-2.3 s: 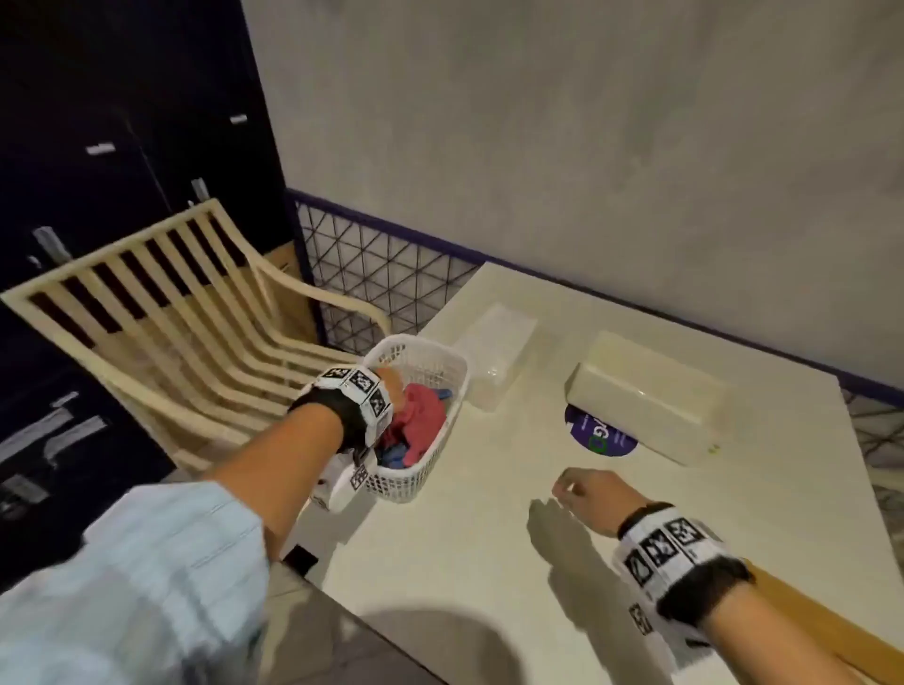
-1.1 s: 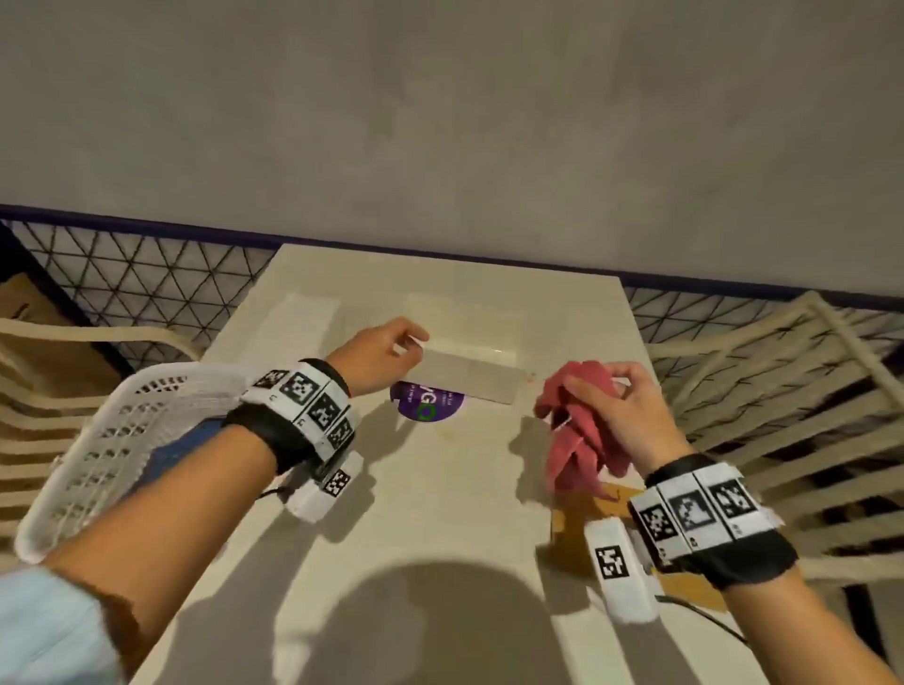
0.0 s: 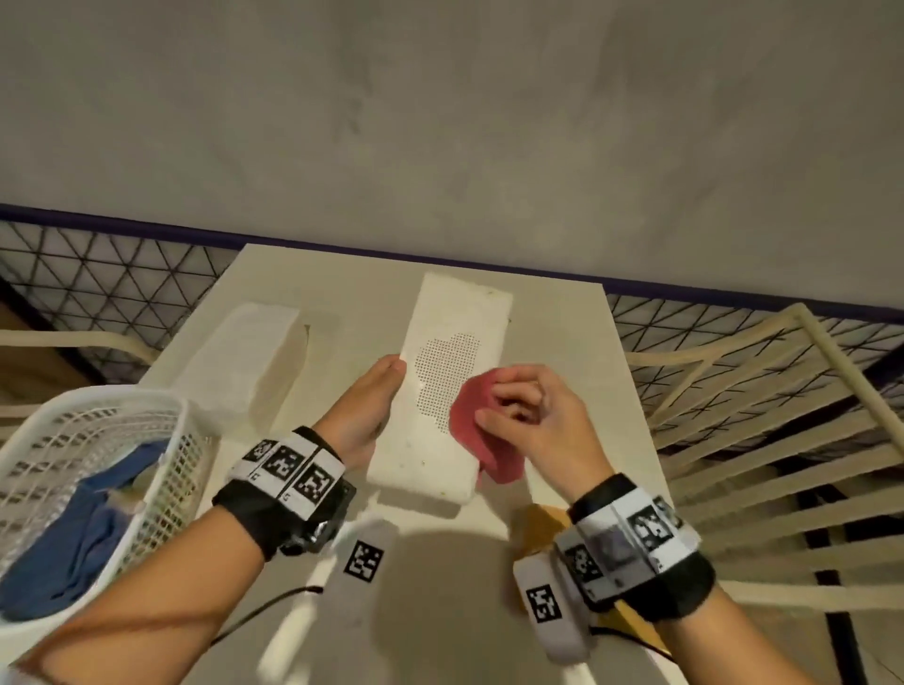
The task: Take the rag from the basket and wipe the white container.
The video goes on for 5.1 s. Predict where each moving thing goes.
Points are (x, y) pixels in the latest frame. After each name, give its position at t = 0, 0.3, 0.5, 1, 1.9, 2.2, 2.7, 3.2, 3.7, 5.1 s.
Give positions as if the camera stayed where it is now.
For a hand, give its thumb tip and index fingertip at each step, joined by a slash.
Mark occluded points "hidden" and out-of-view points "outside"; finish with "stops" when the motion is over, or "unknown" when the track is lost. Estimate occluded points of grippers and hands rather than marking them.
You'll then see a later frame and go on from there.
pink-red rag: (484, 424) (419, 403) (390, 491) (355, 425) (391, 393) (361, 390) (380, 392) (369, 319) (384, 361) (374, 345)
white rectangular container: (442, 384) (387, 388) (347, 352) (350, 330) (369, 300) (363, 287) (337, 267) (338, 299) (345, 301) (326, 411)
left hand: (404, 361)/(427, 366) (336, 358)/(363, 353) (286, 324)/(326, 340) (293, 311)/(353, 321) (311, 287)/(366, 303) (303, 272)/(366, 287) (276, 258)/(342, 273) (282, 255)/(332, 259) (242, 260)/(333, 295) (277, 331)/(305, 372)
right hand: (474, 414)/(491, 376) (395, 417)/(392, 380) (387, 442)/(381, 406) (337, 452)/(314, 423) (311, 396)/(293, 378) (329, 369)/(317, 343) (321, 423)/(281, 402) (336, 286)/(333, 243) (295, 357)/(272, 310) (327, 287)/(317, 241)

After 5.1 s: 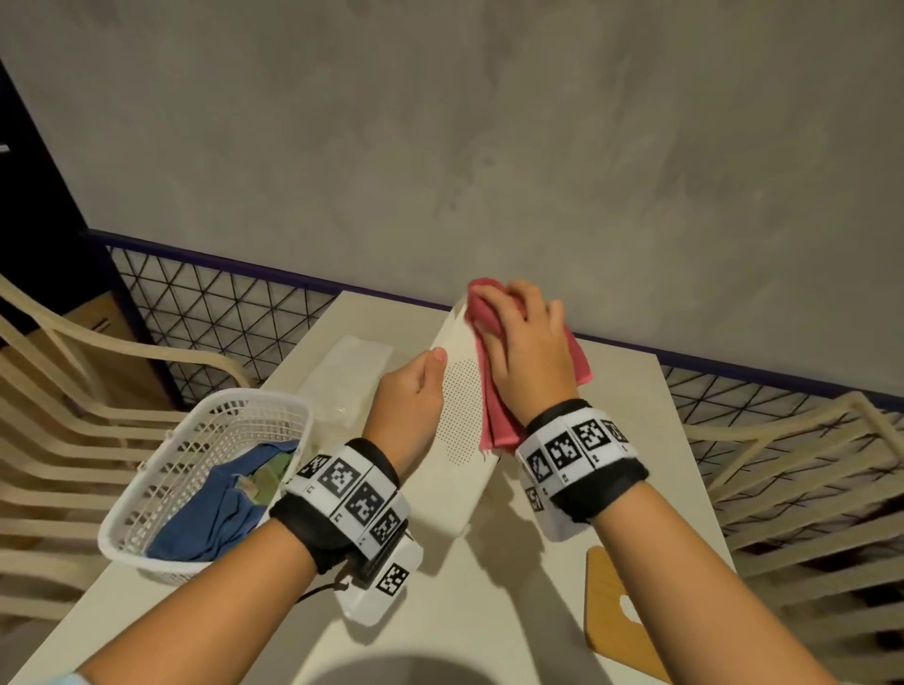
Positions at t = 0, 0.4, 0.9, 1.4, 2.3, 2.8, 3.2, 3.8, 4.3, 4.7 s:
pink-red rag: (506, 367) (499, 379) (506, 401) (489, 387) (453, 420) (462, 422) (464, 432) (441, 444) (423, 413) (421, 403)
white rectangular container: (459, 417) (450, 360) (450, 407) (451, 415) (412, 426) (418, 423) (433, 416) (408, 415) (388, 394) (391, 376)
left hand: (439, 349)/(447, 384) (418, 288)/(476, 313) (411, 304)/(458, 332) (436, 309)/(473, 330) (394, 327)/(447, 354) (395, 306)/(421, 343) (431, 348)/(463, 366) (392, 329)/(434, 354) (368, 318)/(416, 332) (376, 314)/(423, 337)
right hand: (479, 321)/(473, 288) (502, 324)/(529, 297) (506, 355)/(517, 320) (478, 364)/(468, 334) (416, 382)/(392, 361) (463, 389)/(437, 365) (463, 388)/(447, 360) (425, 398)/(409, 378) (422, 362)/(411, 342) (421, 351)/(418, 328)

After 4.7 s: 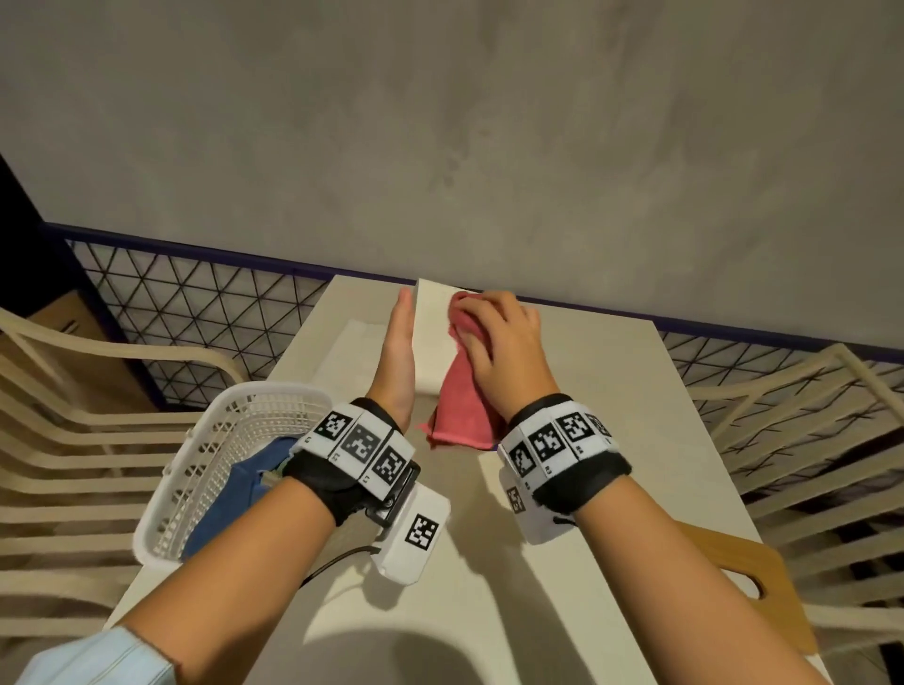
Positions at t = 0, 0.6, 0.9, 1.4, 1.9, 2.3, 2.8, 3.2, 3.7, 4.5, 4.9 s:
pink-red rag: (465, 381) (490, 394) (507, 390) (492, 398) (480, 375) (520, 372) (536, 399) (512, 354) (543, 383) (534, 438) (530, 410)
white rectangular container: (438, 356) (449, 361) (457, 363) (460, 360) (461, 387) (480, 379) (486, 373) (472, 344) (479, 360) (509, 360) (525, 315)
left hand: (417, 292)/(469, 313) (419, 301)/(414, 299) (421, 301)/(422, 300) (406, 294)/(466, 320) (440, 309)/(476, 327) (466, 333)/(486, 327) (462, 292)/(480, 322) (453, 283)/(466, 319) (444, 271)/(477, 315) (470, 319)/(507, 343) (498, 291)/(524, 316)
right hand: (462, 328)/(455, 305) (495, 349)/(478, 322) (516, 340)/(497, 317) (468, 404)/(435, 395) (479, 318)/(457, 304) (533, 318)/(511, 302) (535, 367)/(522, 342) (494, 369)/(469, 357) (534, 340)/(520, 320) (527, 415)/(501, 387) (536, 371)/(517, 343)

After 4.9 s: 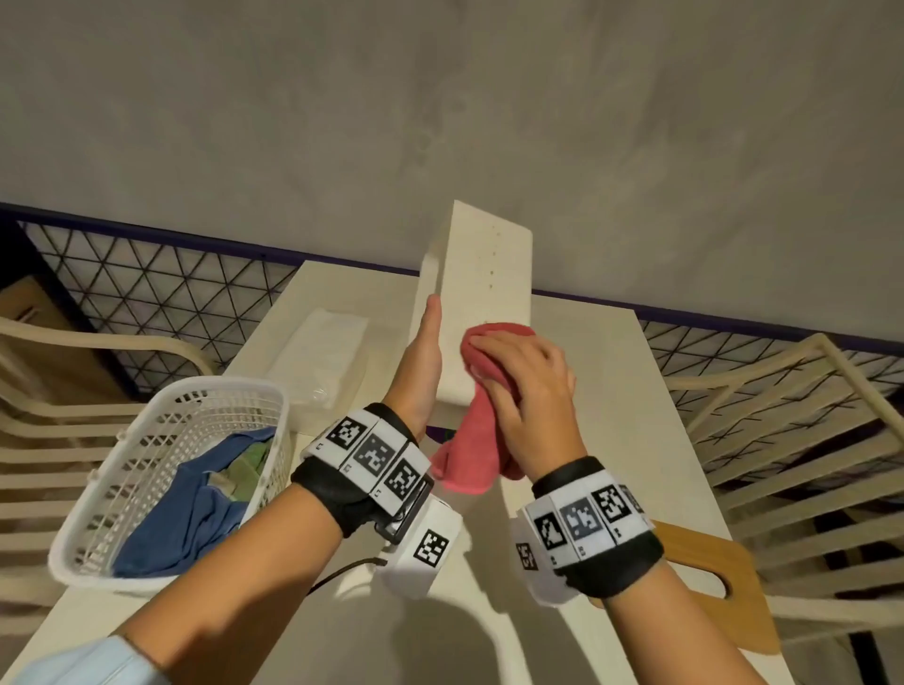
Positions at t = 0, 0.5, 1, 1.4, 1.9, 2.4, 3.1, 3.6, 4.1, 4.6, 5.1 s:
pink-red rag: (480, 412) (482, 395) (449, 383) (460, 404) (527, 390) (490, 447) (488, 461) (499, 421) (511, 381) (479, 433) (482, 480)
white rectangular container: (477, 308) (468, 293) (442, 280) (450, 300) (484, 314) (475, 364) (487, 376) (459, 386) (459, 401) (473, 396) (466, 378)
left hand: (444, 282)/(481, 309) (424, 276)/(442, 280) (386, 266)/(417, 294) (395, 303)/(415, 302) (444, 350)/(463, 334) (429, 331)/(483, 349) (437, 319)/(487, 349) (425, 294)/(464, 325) (437, 296)/(473, 325) (429, 295)/(469, 321) (424, 315)/(473, 335)
right hand: (487, 370)/(469, 339) (471, 347)/(460, 316) (450, 386)/(411, 353) (471, 360)/(434, 325) (526, 340)/(524, 300) (472, 410)/(440, 371) (457, 417)/(427, 394) (509, 359)/(467, 323) (515, 322)/(484, 291) (470, 376)/(427, 318) (461, 455)/(423, 423)

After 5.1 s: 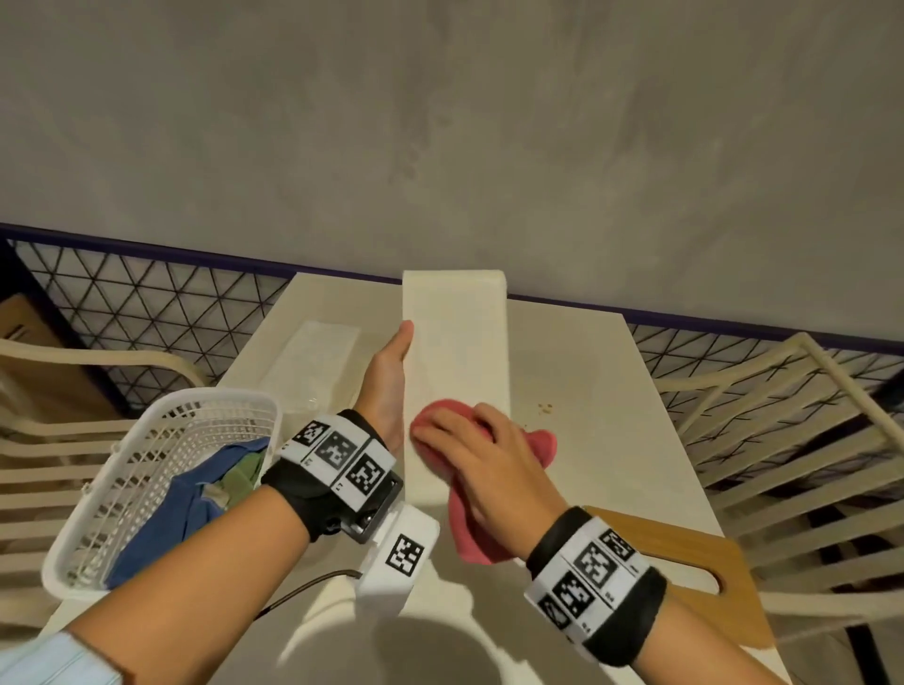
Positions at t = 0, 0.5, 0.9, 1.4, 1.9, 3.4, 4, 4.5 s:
pink-red rag: (473, 480) (544, 403) (506, 459) (492, 444) (455, 421) (462, 431) (499, 454) (561, 470)
white rectangular container: (456, 381) (468, 425) (460, 428) (477, 386) (438, 374) (429, 368) (453, 365) (473, 398)
left hand: (414, 321)/(462, 340) (431, 307)/(486, 349) (446, 362)/(469, 377) (437, 330)/(480, 355) (412, 315)/(461, 334) (413, 335)/(411, 319) (426, 314)/(435, 302) (520, 451)/(512, 397)
right hand: (452, 456)/(414, 427) (551, 326)/(548, 295) (503, 412)/(490, 380) (469, 418)/(437, 384) (463, 355)/(444, 320) (468, 383)/(476, 340) (495, 384)/(483, 378) (567, 418)/(553, 422)

